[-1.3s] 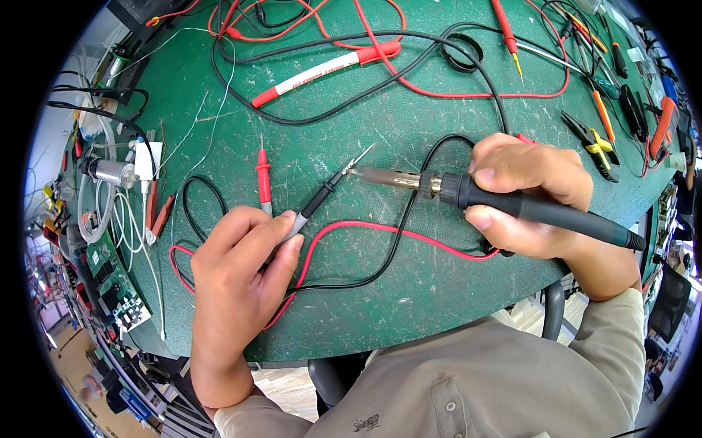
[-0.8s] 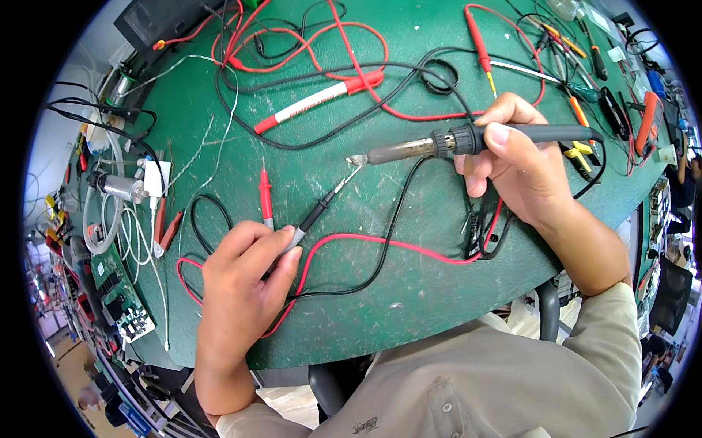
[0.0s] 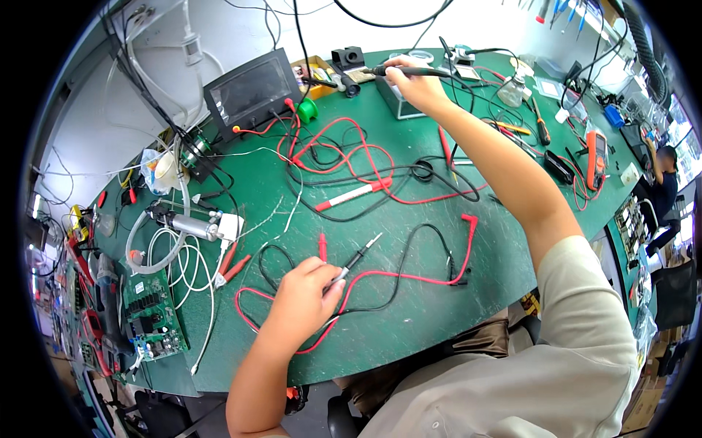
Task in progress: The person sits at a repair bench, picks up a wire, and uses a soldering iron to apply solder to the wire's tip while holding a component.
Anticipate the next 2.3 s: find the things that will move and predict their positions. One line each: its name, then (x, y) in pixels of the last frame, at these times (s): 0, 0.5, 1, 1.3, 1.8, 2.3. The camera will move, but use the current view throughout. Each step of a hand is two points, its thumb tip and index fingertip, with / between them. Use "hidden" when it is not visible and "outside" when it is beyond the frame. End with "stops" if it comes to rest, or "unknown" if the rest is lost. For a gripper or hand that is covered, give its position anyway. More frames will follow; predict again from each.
black soldering iron: (399, 71) (383, 65) (381, 71) (383, 70) (388, 55) (385, 56)
right hand: (388, 72)/(386, 67) (366, 71)/(368, 68) (364, 76)/(366, 70) (365, 73)/(367, 70) (390, 44)/(387, 53) (381, 53)/(384, 61)

